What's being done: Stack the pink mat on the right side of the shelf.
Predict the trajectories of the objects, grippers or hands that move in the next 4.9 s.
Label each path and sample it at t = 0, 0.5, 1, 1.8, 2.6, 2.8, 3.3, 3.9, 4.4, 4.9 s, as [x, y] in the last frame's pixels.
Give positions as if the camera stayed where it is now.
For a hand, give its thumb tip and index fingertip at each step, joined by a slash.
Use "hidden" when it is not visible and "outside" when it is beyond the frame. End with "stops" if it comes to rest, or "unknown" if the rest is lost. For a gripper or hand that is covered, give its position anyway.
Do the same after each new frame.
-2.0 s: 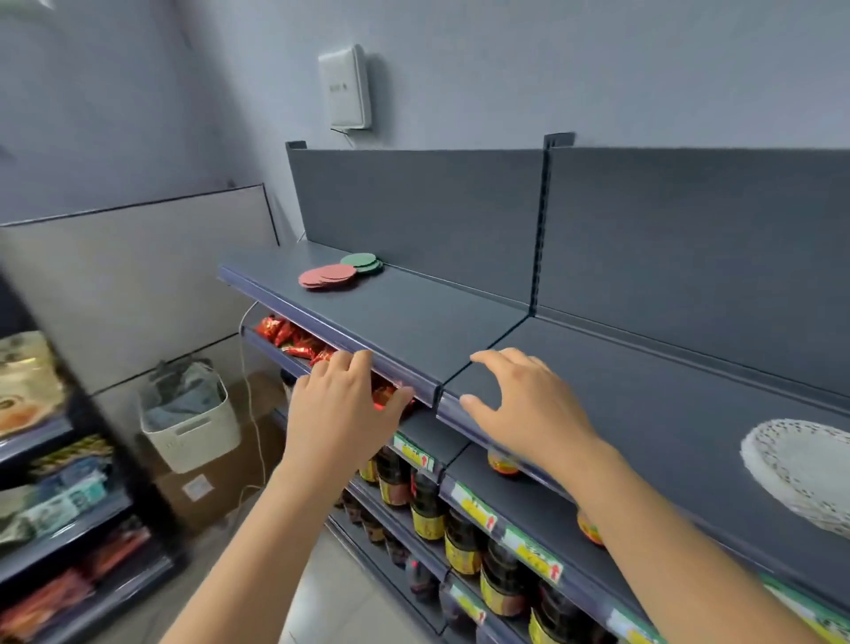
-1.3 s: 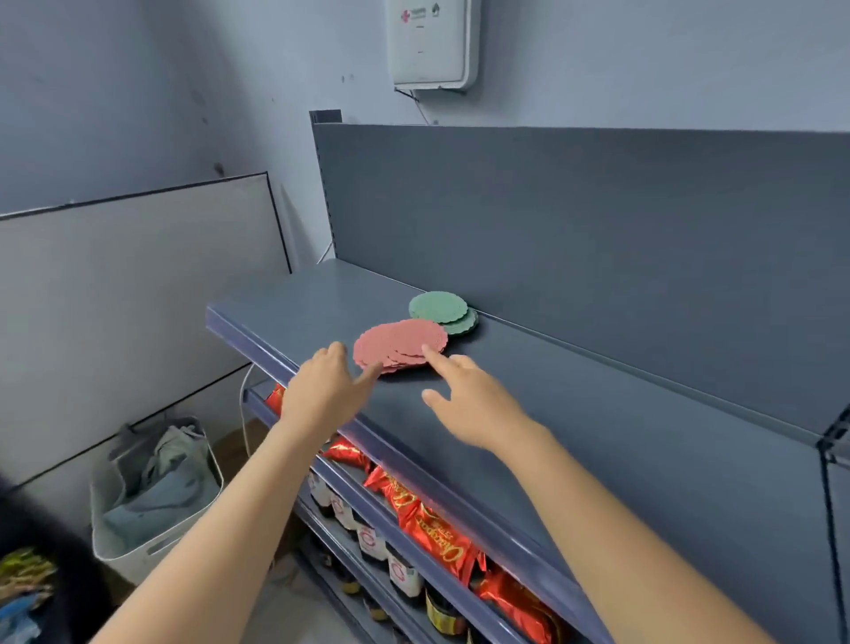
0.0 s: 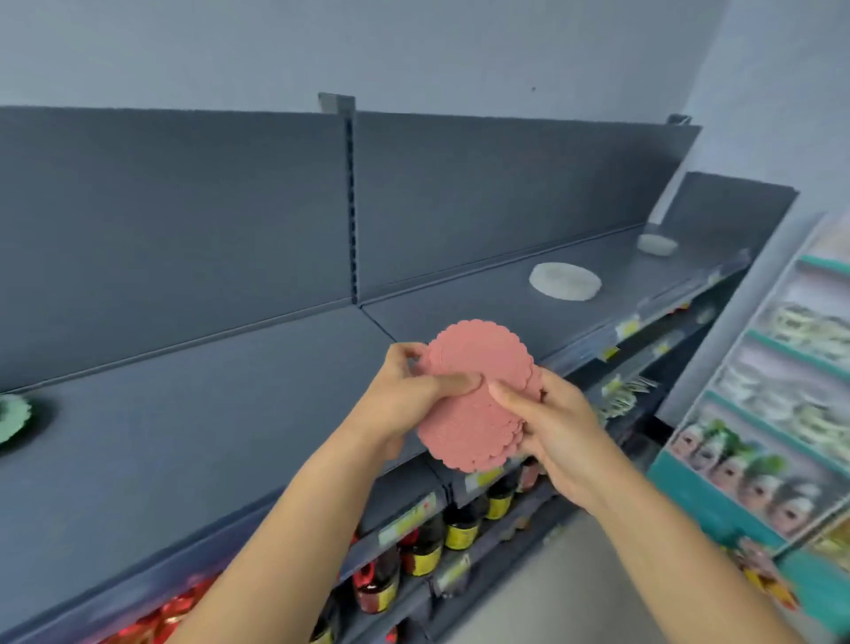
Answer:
stack of pink scalloped mats: [477, 394] [754, 351] [708, 255] [641, 227] [642, 223] [639, 228] [642, 228] [648, 225] stops
left hand: [486, 377]/[442, 351] [759, 347]/[712, 320] [705, 254]/[691, 232] [642, 247]/[628, 224] [642, 239]/[622, 225] [643, 240]/[621, 227] [643, 244]/[626, 231] [656, 226]/[632, 222] [624, 221]/[628, 227] [644, 237]/[633, 233]
right hand: [490, 384]/[487, 369] [767, 349]/[760, 338] [709, 260]/[714, 251] [646, 213]/[633, 222] [638, 209]/[626, 220] [631, 215]/[620, 224] [630, 217]/[623, 227] [631, 216]/[622, 231] [638, 212]/[627, 230] [640, 210]/[622, 233]

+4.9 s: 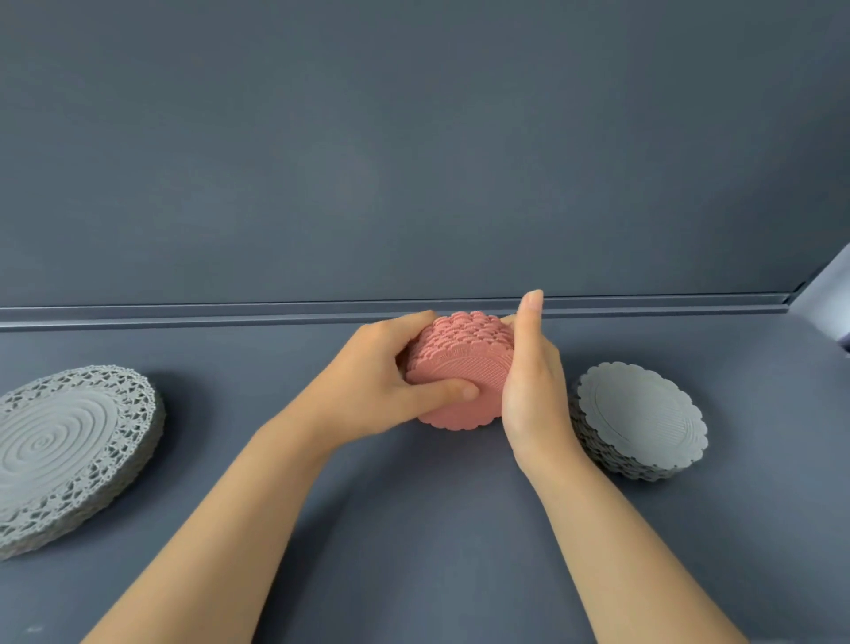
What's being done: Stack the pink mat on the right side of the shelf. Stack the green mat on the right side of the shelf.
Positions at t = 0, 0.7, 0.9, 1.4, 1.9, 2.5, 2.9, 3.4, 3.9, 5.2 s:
stack of pink scalloped mats: [461, 369] [453, 397] [457, 411] [466, 405] [469, 424] [459, 419] stops
left hand: [477, 392]/[450, 361] [448, 399]/[442, 395] [452, 412]/[440, 405] [463, 432]/[438, 364] [454, 442]/[438, 409] [460, 410]/[440, 419] [452, 404]/[413, 383] outside unknown
right hand: [530, 289]/[465, 341] [461, 370]/[484, 392] [466, 387]/[494, 405] [469, 420]/[498, 340] [470, 456]/[498, 384] [469, 419]/[488, 374] [481, 410]/[477, 370] outside unknown

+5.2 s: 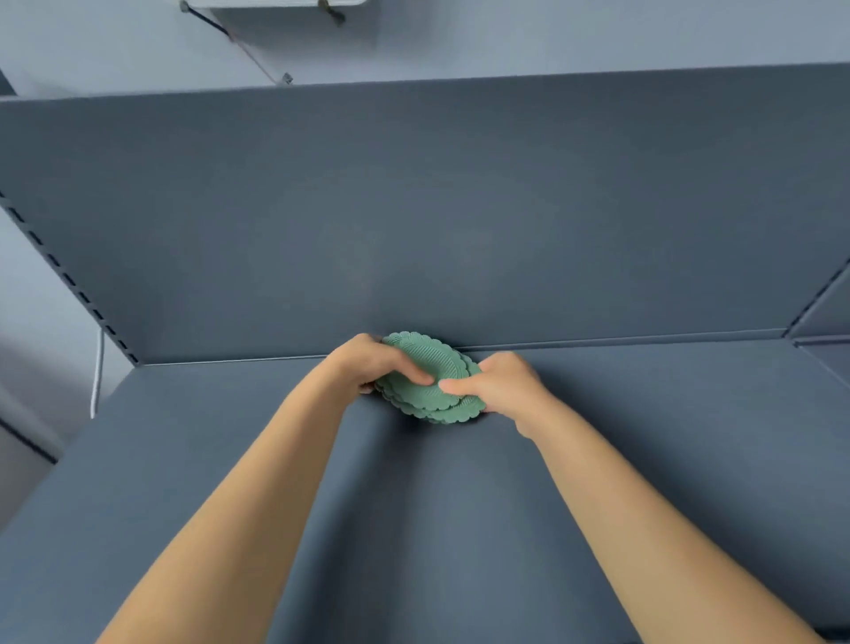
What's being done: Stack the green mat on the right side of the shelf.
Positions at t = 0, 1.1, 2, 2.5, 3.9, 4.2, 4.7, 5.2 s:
stack of green scalloped mats: [429, 377] outside outside outside outside outside outside outside
left hand: [438, 380]/[407, 360] outside outside outside outside outside outside outside
right hand: [432, 387]/[467, 392] outside outside outside outside outside outside outside

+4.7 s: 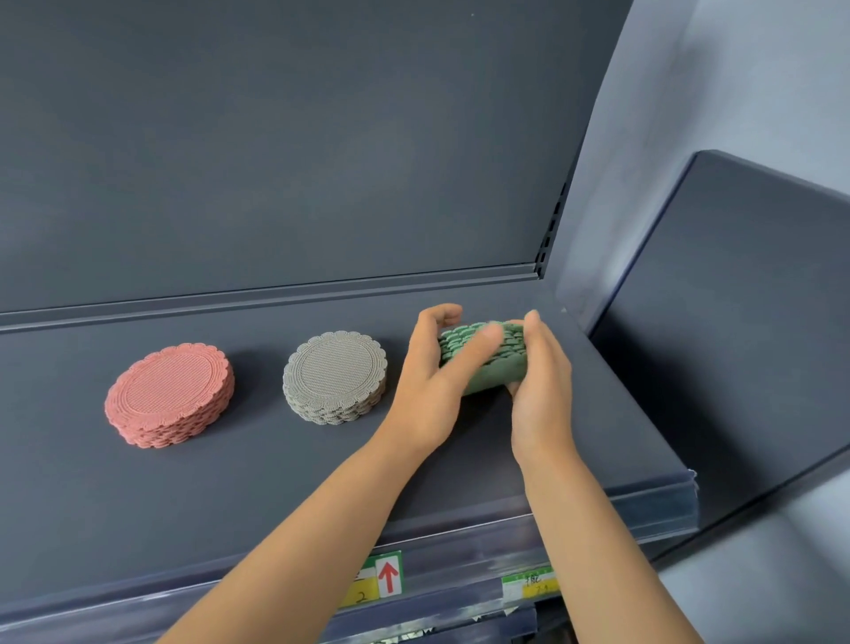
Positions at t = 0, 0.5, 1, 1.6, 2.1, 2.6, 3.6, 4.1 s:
stack of green scalloped mats: [482, 355] [490, 346] [489, 336] [488, 337] [490, 339] [496, 345] [485, 351] [490, 350]
left hand: [498, 332]/[476, 312] [513, 338]/[503, 329] [494, 352]/[457, 288] [497, 344]/[469, 316] [489, 346]/[465, 310] [519, 396]/[459, 305] [504, 384]/[441, 313] [496, 388]/[460, 327]
right hand: [525, 315]/[500, 336] [541, 301]/[500, 339] [540, 305]/[500, 297] [519, 317]/[509, 295] [511, 320]/[510, 300] [515, 331]/[518, 315] [505, 329]/[519, 316] [512, 330]/[523, 317]

